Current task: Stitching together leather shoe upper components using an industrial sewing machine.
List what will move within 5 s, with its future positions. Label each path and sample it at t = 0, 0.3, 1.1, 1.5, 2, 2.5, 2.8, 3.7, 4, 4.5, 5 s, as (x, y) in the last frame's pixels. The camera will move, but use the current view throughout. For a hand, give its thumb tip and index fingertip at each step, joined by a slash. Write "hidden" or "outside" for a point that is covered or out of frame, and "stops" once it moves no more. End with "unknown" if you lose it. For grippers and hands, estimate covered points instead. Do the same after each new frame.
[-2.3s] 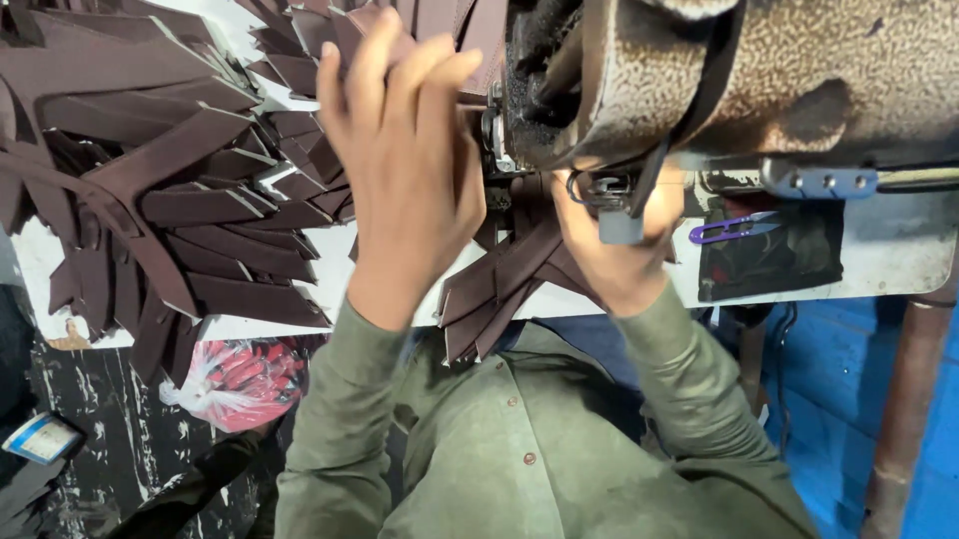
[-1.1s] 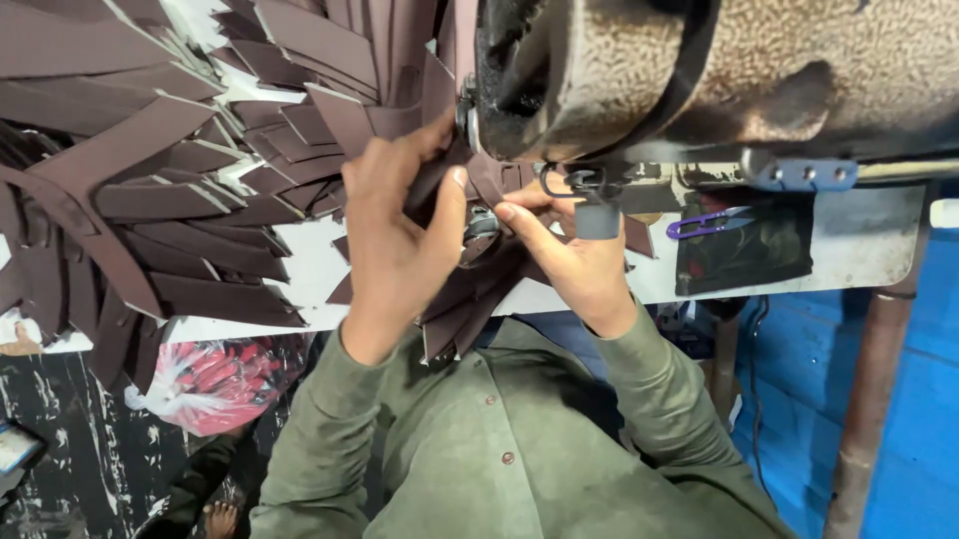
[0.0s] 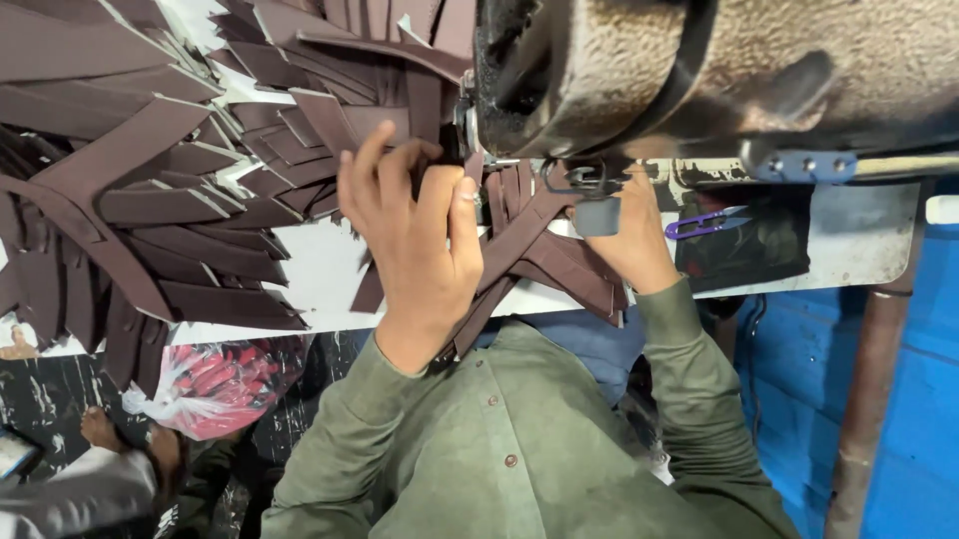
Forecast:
brown Y-shaped leather strap: (447, 69) (432, 55) hidden hidden hidden hidden hidden hidden hidden hidden hidden
brown Y-shaped leather strap: (527, 229) (551, 255) (482, 270) (481, 223) (464, 199) (472, 169) (471, 164) (451, 156) (457, 147) (467, 146) (409, 109)
left hand: (466, 183)/(459, 179) (494, 222)/(478, 202) (459, 185)/(446, 132) (457, 185)/(443, 120) (448, 183)/(443, 143) (447, 155)/(449, 128) (438, 160)/(441, 125) (443, 178)/(440, 136) (447, 154)/(441, 121) (442, 117)/(447, 78) (448, 135)/(448, 121)
right hand: (570, 212)/(573, 177) (595, 261)/(617, 210) (474, 299)/(494, 244) (487, 266)/(504, 195) (484, 254)/(501, 181) (497, 214)/(515, 153) (496, 211)/(521, 160) (479, 220)/(503, 165) (481, 216)/(488, 155) (511, 202)/(521, 178) (574, 168)/(559, 123)

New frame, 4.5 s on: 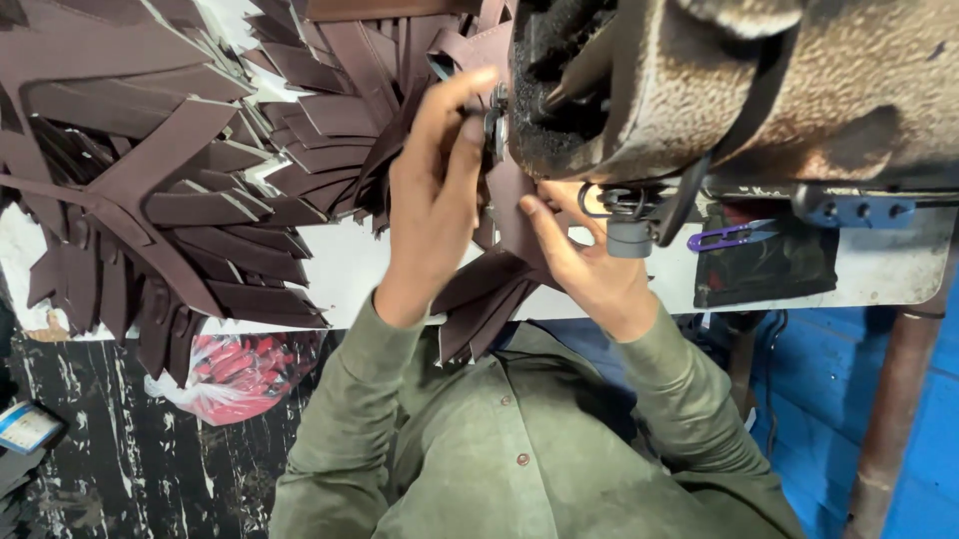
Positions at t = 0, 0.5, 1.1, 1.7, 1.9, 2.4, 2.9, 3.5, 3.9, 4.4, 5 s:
brown Y-shaped leather strap: (503, 157) (444, 115) (469, 112) (516, 195) (496, 198) (495, 198) (502, 167) (466, 120) (472, 82) (467, 36) hidden
brown Y-shaped leather strap: (517, 269) (517, 269) (517, 269) (517, 269) (517, 269) (517, 269) (517, 269) (532, 259) (539, 254) (547, 249) (515, 309)
left hand: (476, 124)/(483, 85) (480, 142)/(481, 128) (457, 134)/(456, 85) (496, 195)/(482, 129) (480, 201)/(456, 129) (477, 211)/(458, 151) (470, 138)/(484, 73) (491, 240)/(479, 237) (488, 221)/(479, 219) (507, 212)/(493, 204) (504, 225)/(485, 156)
right hand: (538, 211)/(549, 187) (602, 177)/(590, 131) (574, 180)/(580, 155) (535, 243)/(536, 210) (518, 245)/(520, 219) (530, 251)/(527, 256) (512, 220)/(494, 216) (494, 216)/(483, 203) (511, 204)/(500, 200) (536, 270)/(560, 210) (501, 315)/(518, 272)

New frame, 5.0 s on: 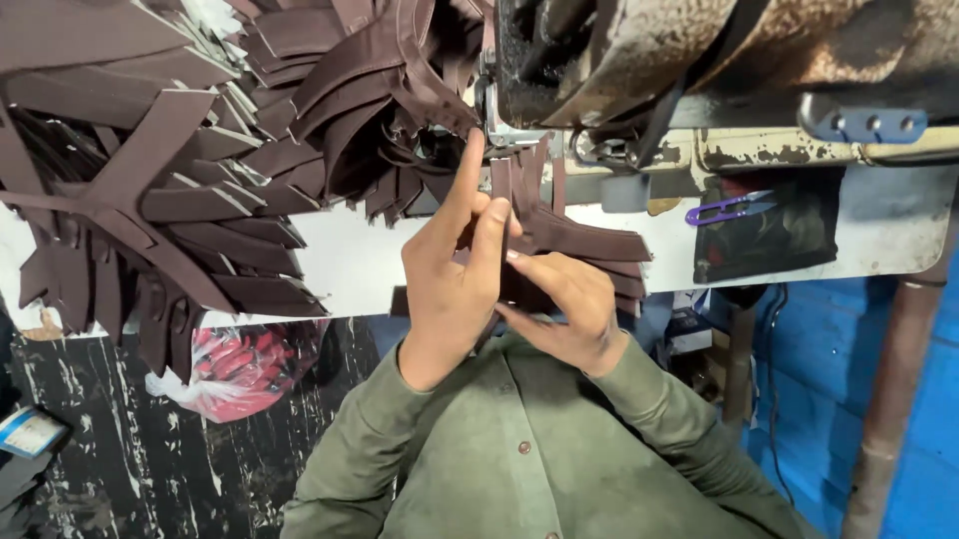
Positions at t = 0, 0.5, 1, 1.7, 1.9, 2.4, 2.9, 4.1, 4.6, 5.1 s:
brown Y-shaped leather strap: (514, 284) (498, 235) (489, 159) (450, 139) (456, 126) (467, 108) (431, 68) (504, 139) (495, 131) (470, 45)
left hand: (501, 205)/(479, 134) (481, 159)/(464, 94) (465, 164)/(461, 122) (462, 163)/(461, 116) (466, 152)/(459, 108) (462, 116)/(461, 70) (473, 104)/(469, 85) (477, 129)/(472, 92) (466, 147)/(460, 84) (489, 189)/(478, 183)
right hand: (502, 300)/(518, 255) (499, 268)/(517, 206) (513, 207)/(529, 142) (484, 229)/(508, 148) (490, 221)/(509, 144) (505, 186)/(511, 127) (580, 161)/(568, 134) (513, 212)/(513, 197) (515, 200)/(522, 190) (502, 186)/(500, 173)

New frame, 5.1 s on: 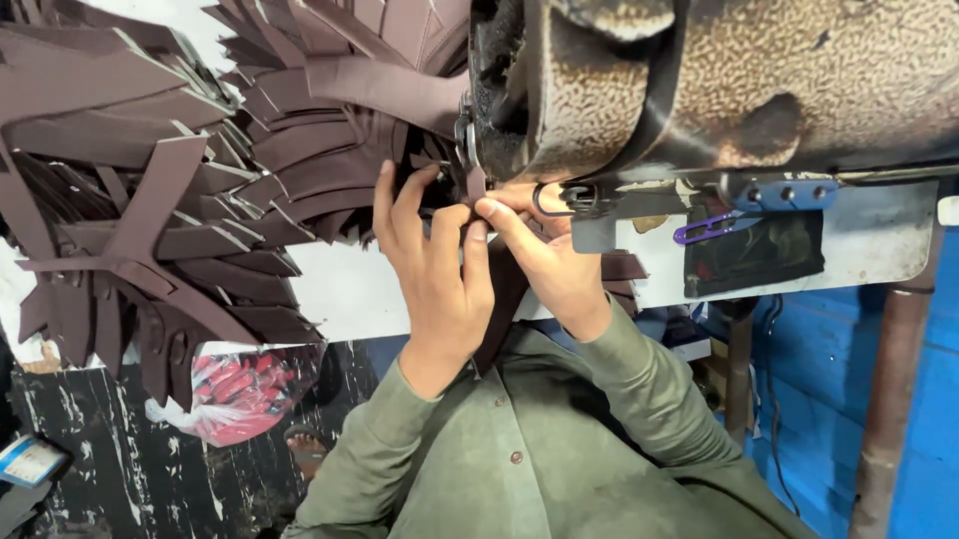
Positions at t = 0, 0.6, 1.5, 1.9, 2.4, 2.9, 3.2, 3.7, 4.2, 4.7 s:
brown Y-shaped leather strap: (509, 269) (532, 256) (480, 296) (463, 244) (441, 200) (413, 184) (405, 184) (432, 161) (429, 159) (421, 129)
left hand: (478, 220)/(467, 214) (476, 175)/(457, 173) (468, 188)/(452, 136) (466, 216)/(446, 159) (453, 196)/(445, 157) (446, 194)/(445, 153) (446, 185)/(443, 145) (443, 150)/(450, 129) (443, 124)/(457, 93) (448, 120)/(455, 74)
right hand: (492, 215)/(490, 202) (549, 276)/(552, 236) (487, 301)/(499, 247) (497, 279)/(510, 216) (506, 230)/(517, 178) (501, 224)/(533, 177) (473, 250)/(486, 180) (499, 217)/(502, 173) (494, 215)/(499, 166) (530, 200)/(525, 175)

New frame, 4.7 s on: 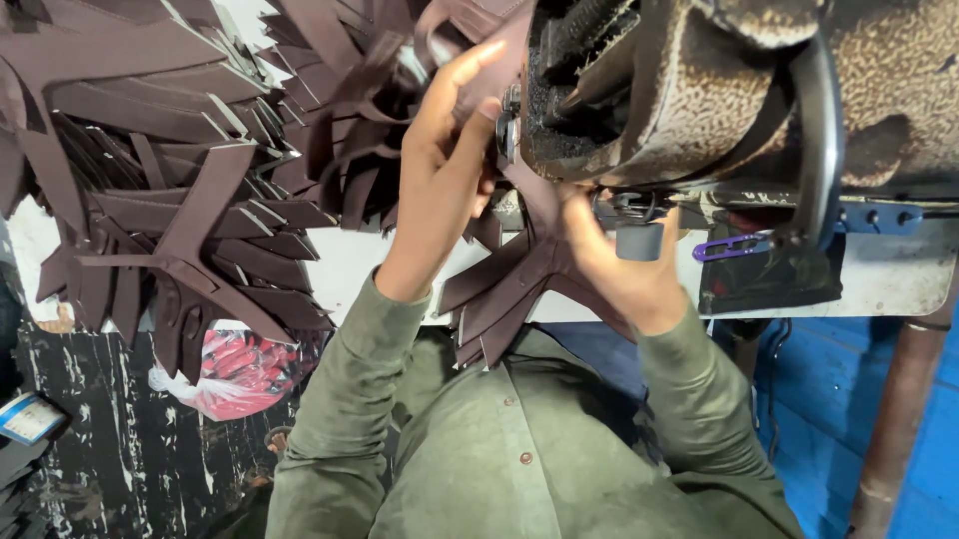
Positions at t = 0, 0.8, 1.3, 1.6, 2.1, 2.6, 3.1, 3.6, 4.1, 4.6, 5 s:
brown Y-shaped leather strap: (506, 120) (478, 127) (489, 165) (515, 194) (521, 192) (495, 139) (495, 75) (441, 81) hidden hidden hidden
bundle of brown leather straps: (180, 273) (180, 273) (180, 273) (180, 273) (180, 273) (180, 273) (180, 273) (180, 273) (196, 297) (167, 304) (199, 272)
small stack of brown leather straps: (539, 262) (539, 262) (539, 262) (539, 262) (539, 262) (539, 262) (539, 262) (539, 262) (549, 261) (561, 249) (586, 241)
left hand: (495, 113)/(506, 68) (455, 170)/(443, 128) (480, 114)/(482, 80) (504, 203)/(488, 131) (503, 193)/(495, 128) (504, 196)/(485, 186) (509, 216)/(500, 216) (478, 186)/(454, 176) (253, 299)/(187, 297) (254, 335)/(167, 290) (243, 314)/(154, 255)
right hand: (564, 201)/(563, 174) (604, 195)/(605, 180) (508, 228)/(502, 210) (534, 242)/(529, 220) (549, 239)/(553, 234) (531, 210)/(538, 207) (528, 200)/(522, 190) (527, 235)/(530, 191) (562, 288)/(588, 220) (569, 277)/(597, 213) (600, 260)/(615, 209)

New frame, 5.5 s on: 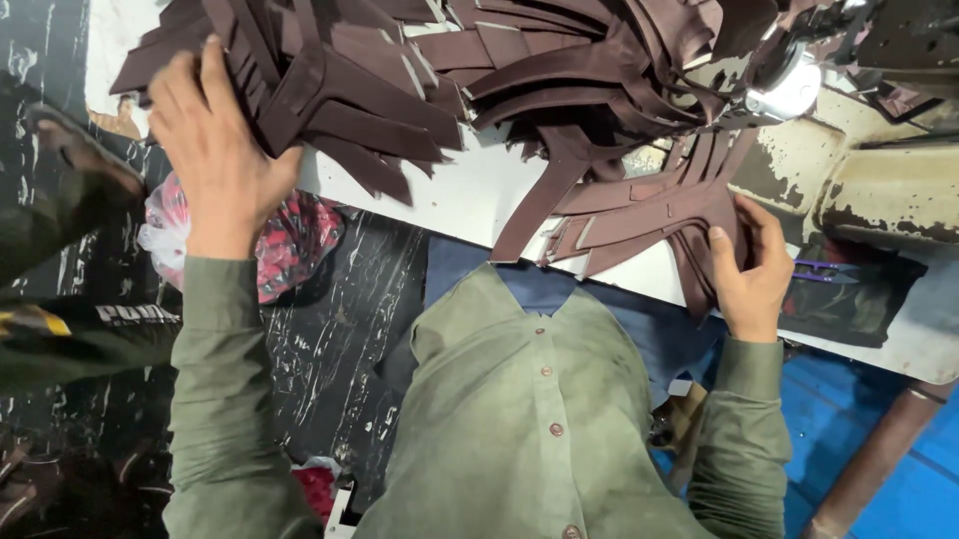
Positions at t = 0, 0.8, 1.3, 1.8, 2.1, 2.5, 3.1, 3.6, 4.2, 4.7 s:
bundle of brown leather straps: (300, 97) (320, 133) (344, 183) (361, 180) (368, 190) (375, 213) (686, 200) (682, 215) (727, 216) (727, 216)
brown Y-shaped leather strap: hidden hidden hidden hidden hidden hidden hidden (715, 227) (663, 254) (661, 225)
small stack of brown leather straps: (692, 207) (659, 205) (659, 205) (659, 205) (659, 205) (659, 205) hidden hidden hidden hidden
left hand: (296, 147)/(208, 49) (296, 165)/(233, 73) (335, 222)/(294, 130) (330, 220)/(305, 139) (328, 229)/(294, 136) (356, 236)/(328, 160) (643, 252)/(658, 147) (592, 189)/(555, 151) (698, 206)/(722, 152) (692, 130)/(704, 64)
right hand: (705, 235)/(739, 202) (547, 236)/(557, 190) (383, 255)/(378, 139) (411, 154)/(420, 100) (431, 181)/(424, 170) (377, 249)/(378, 202) (686, 236)/(748, 179) (688, 260)/(751, 197) (649, 265)/(670, 246) (627, 249)/(684, 207)

